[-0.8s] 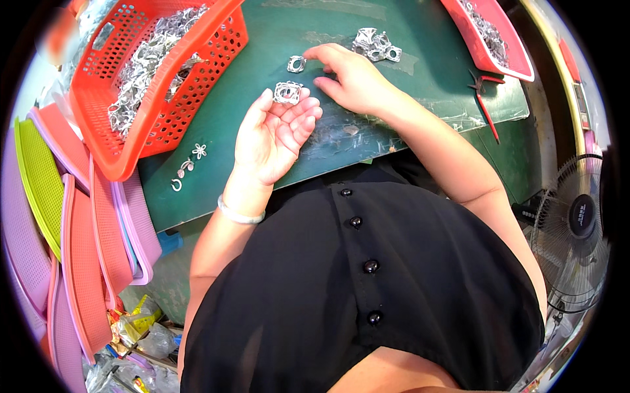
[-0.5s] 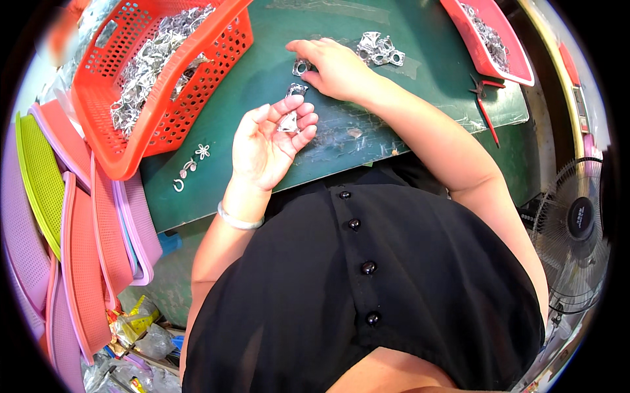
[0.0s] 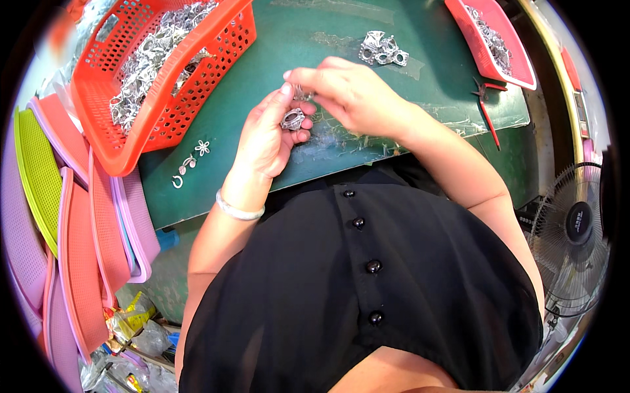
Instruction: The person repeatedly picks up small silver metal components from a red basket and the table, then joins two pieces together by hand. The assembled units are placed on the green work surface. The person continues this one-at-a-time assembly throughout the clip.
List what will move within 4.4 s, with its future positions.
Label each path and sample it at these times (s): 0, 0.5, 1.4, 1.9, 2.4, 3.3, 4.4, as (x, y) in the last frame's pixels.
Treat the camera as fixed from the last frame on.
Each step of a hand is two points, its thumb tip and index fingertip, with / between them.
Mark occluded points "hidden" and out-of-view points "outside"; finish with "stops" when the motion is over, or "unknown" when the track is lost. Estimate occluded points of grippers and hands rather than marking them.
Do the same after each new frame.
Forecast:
square silver filigree setting: (303, 93) (318, 97) (334, 99) (335, 102) (374, 79) hidden hidden
square silver filigree setting: (292, 120) (306, 120) (310, 118) (310, 120) (291, 115) hidden (310, 125)
square silver filigree setting: (300, 87) (300, 87) (300, 87) (300, 87) (300, 87) (317, 83) (344, 106)
left hand: (286, 87)/(304, 92) (306, 96)/(316, 91) (336, 122)/(325, 77) (339, 121)/(324, 75) (319, 111)/(305, 77) (309, 95)/(311, 87) (341, 123)/(332, 95)
right hand: (320, 96)/(291, 74) (338, 102)/(333, 61) (348, 108)/(344, 64) (349, 110)/(345, 67) (386, 82)/(379, 70) (381, 82)/(371, 64) (358, 117)/(348, 72)

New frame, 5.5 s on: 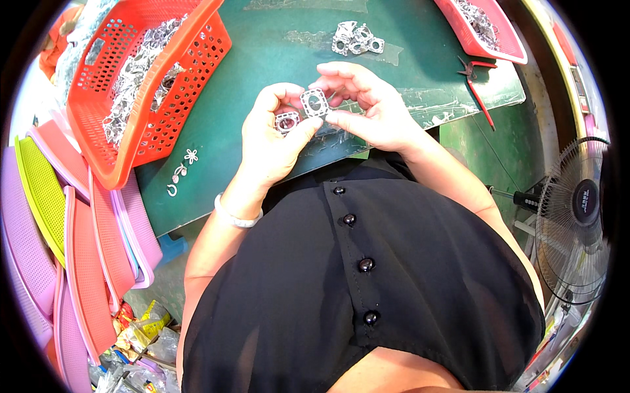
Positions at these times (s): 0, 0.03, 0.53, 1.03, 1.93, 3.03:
square silver filigree setting: (286, 123) (286, 123) (286, 124) (287, 124) (299, 122) (296, 132)
square silver filigree setting: (315, 103) (315, 103) (315, 103) (312, 104) (339, 133) hidden
left hand: (318, 123)/(303, 93) (318, 123)/(303, 92) (317, 123)/(297, 87) (316, 121)/(307, 92) (298, 94)/(314, 95) (302, 109)/(306, 102)
right hand: (331, 119)/(321, 69) (332, 119)/(321, 70) (331, 116)/(321, 69) (330, 115)/(319, 72) (332, 95)/(319, 75) (415, 88)/(412, 76)

